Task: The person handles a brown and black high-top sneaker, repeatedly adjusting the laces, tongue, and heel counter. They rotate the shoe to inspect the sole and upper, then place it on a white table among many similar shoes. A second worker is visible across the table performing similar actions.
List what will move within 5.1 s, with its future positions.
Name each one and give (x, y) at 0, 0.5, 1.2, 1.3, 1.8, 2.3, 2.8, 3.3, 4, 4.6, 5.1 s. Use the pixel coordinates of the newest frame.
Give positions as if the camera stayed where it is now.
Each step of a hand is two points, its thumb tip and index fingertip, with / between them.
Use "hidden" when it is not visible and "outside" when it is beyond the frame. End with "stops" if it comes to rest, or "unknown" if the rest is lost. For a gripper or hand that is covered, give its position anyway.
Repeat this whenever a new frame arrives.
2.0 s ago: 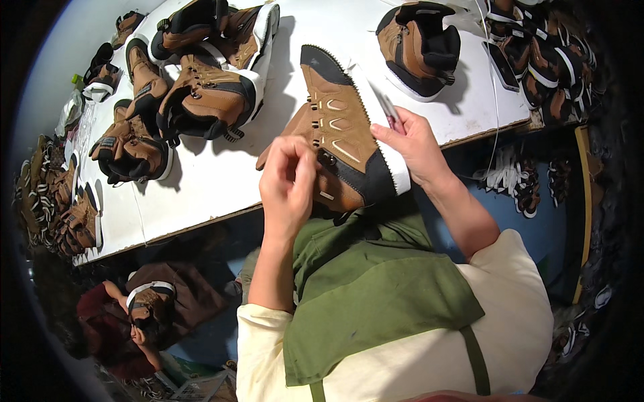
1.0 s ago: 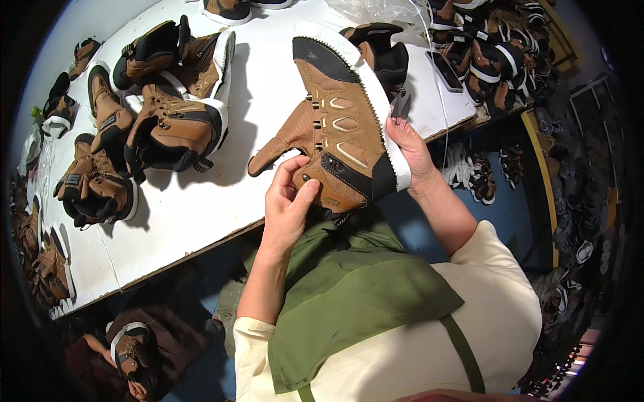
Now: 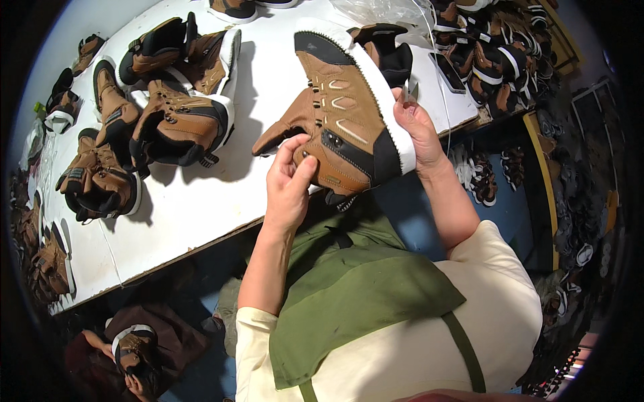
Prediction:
brown and black high-top sneaker: (347, 116) (335, 116) (335, 106) (336, 105) (334, 101) (337, 86) (336, 85) (333, 84) (323, 111) (323, 112) (323, 104)
small metal thread snips: (409, 92) (401, 75) (404, 91) (405, 91) (408, 96) (413, 99) (422, 104) (422, 100) (429, 121) (430, 119) (417, 111)
left hand: (312, 159)/(310, 138) (284, 139)/(298, 121) (272, 126)/(293, 107) (272, 127)/(293, 108) (289, 138)/(296, 118) (332, 167)/(322, 135) (324, 169)/(320, 141) (263, 147)/(267, 131) (301, 133)/(298, 124) (306, 137)/(296, 126) (304, 142)/(295, 133)
right hand: (394, 104)/(382, 96) (384, 84)/(375, 82) (386, 97)/(382, 105) (387, 97)/(383, 106) (384, 103)/(384, 107) (392, 98)/(385, 99) (401, 100)/(392, 92) (402, 98)/(388, 89) (403, 119)/(397, 120) (406, 116)/(398, 125) (396, 111)/(387, 104)

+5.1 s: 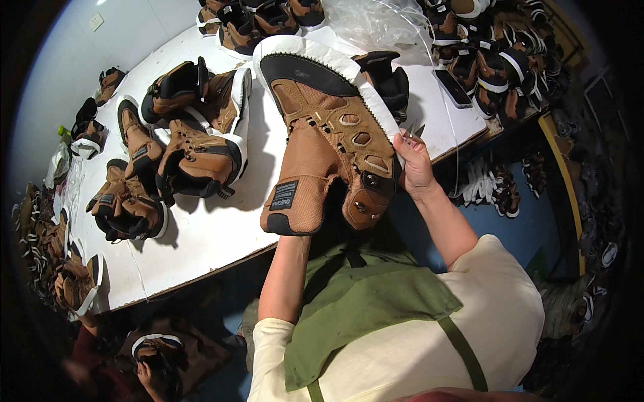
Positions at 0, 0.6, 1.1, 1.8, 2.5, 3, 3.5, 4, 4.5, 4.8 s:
brown and black high-top sneaker: (328, 136) (331, 136) (330, 135) (332, 142) (327, 148) (320, 176) (319, 179) (321, 182) (322, 178) (329, 168)
small metal thread snips: (414, 135) (411, 135) (411, 133) (413, 135) (404, 138) (394, 163) (391, 167) (389, 171) (392, 163) (402, 145)
left hand: (316, 171)/(307, 162) (316, 179)/(309, 171) (318, 171)/(316, 161) (300, 171)/(319, 164) (283, 173)/(283, 163) (288, 188)/(285, 179) (293, 182)/(289, 178) (292, 181)/(289, 180) (289, 181)/(287, 183) (268, 177)/(283, 170)
right hand: (393, 137)/(384, 131) (393, 137)/(381, 130) (393, 136)/(380, 130) (396, 138)/(381, 132) (386, 142)/(376, 135) (376, 169)/(371, 175) (375, 171)/(376, 181) (372, 175)/(367, 179) (377, 170)/(368, 170) (387, 149)/(373, 147)

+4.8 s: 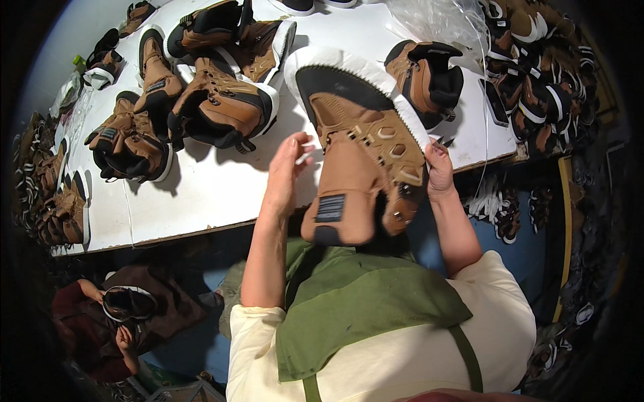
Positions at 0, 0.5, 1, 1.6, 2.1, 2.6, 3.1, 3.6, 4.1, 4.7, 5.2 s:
brown and black high-top sneaker: (360, 146) (395, 112) stops
left hand: (296, 140)/(312, 136) (366, 152)/(366, 123) (366, 149)/(355, 113) (366, 145)/(352, 114) (375, 155)/(365, 124) (379, 163)/(373, 137) (380, 165)/(377, 140) (378, 165)/(375, 141) (377, 162)/(374, 134) (367, 149)/(367, 127) (365, 150)/(362, 123)
right hand: (425, 143)/(411, 137) (397, 142)/(387, 126) (380, 148)/(385, 118) unknown

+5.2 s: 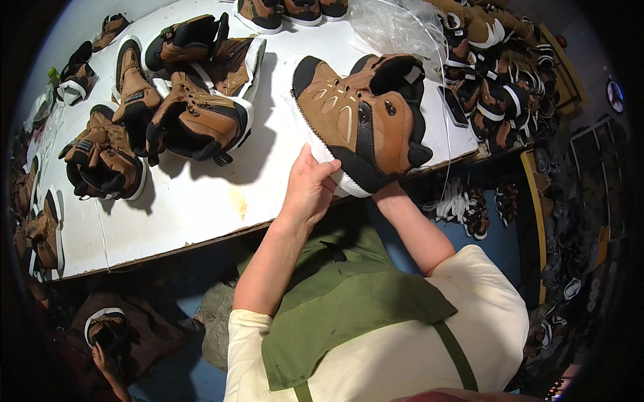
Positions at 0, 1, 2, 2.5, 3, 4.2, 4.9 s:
brown and black high-top sneaker: (360, 123) (343, 87) (338, 83) (366, 98) (359, 106) (358, 143) (347, 146)
left hand: (338, 156)/(333, 132) (291, 120)/(302, 114) (289, 122)/(301, 112) (345, 132)/(336, 111) (350, 146)/(337, 120) (337, 191)/(331, 159) (327, 200)/(327, 172)

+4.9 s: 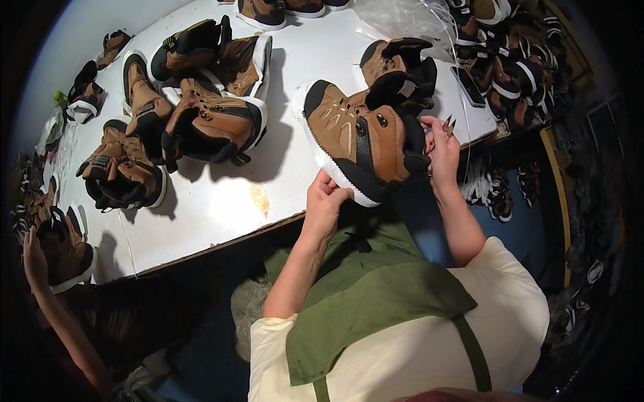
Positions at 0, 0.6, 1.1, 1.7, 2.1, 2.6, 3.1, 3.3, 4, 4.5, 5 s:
brown and black high-top sneaker: (364, 136) (336, 139) (324, 137) (348, 86) (390, 89) stops
brown and black high-top sneaker: (399, 62) (399, 62) (399, 62) (426, 80) (448, 81) stops
brown and black high-top sneaker: (214, 124) (214, 124) (214, 124) (214, 124) (214, 124) (210, 121) (269, 162) (271, 168) (297, 161) (293, 163) (288, 169)
small metal thread snips: (449, 126) (406, 137) (402, 145) (442, 99) (487, 110) (308, 104) (312, 137) (314, 154) (346, 131) (342, 139) (338, 148)
left hand: (349, 192)/(347, 163) (344, 200)/(321, 169) (309, 183)/(294, 181) (377, 123)/(369, 117) (342, 122)/(323, 102) (238, 132)/(221, 144) (294, 228)/(284, 239) (308, 239)/(300, 249) (265, 174)/(247, 155) (277, 173)/(267, 170) (263, 167)/(258, 168)
right hand: (433, 121)/(420, 120) (384, 144)/(380, 135) (389, 142)/(387, 135) (436, 102)/(439, 88) (473, 101)/(471, 92) (295, 103)/(285, 110) (290, 143)/(288, 148) (299, 154)/(290, 162) (322, 148)/(313, 131) (320, 156)/(315, 136) (315, 164)/(315, 138)

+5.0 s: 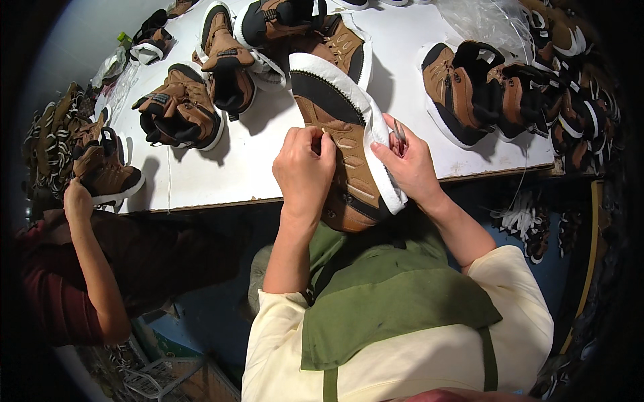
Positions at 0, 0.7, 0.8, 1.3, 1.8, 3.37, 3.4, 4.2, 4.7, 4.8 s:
brown and black high-top sneaker: (347, 143) (345, 144) (345, 147) (343, 157) stops
small metal thread snips: (399, 135) (396, 132) (390, 117) (315, 125) (312, 125) (319, 125) (318, 125) (316, 130) (313, 112) (317, 98)
left hand: (323, 135)/(318, 134) (315, 137)/(309, 137) (312, 135)/(307, 135) (302, 130)/(301, 134) (300, 130)/(301, 133) (305, 126)/(304, 131) (305, 126)/(304, 131) (305, 126)/(304, 130) (302, 134)/(301, 125) (305, 137)/(304, 127)
right hand: (374, 145)/(379, 120) (378, 139)/(383, 109) (377, 125)/(377, 96) (324, 127)/(327, 119) (318, 129)/(326, 122) (325, 128)/(325, 122) (325, 129)/(325, 122) (322, 128)/(327, 126) (323, 116)/(320, 107) (323, 107)/(320, 98)

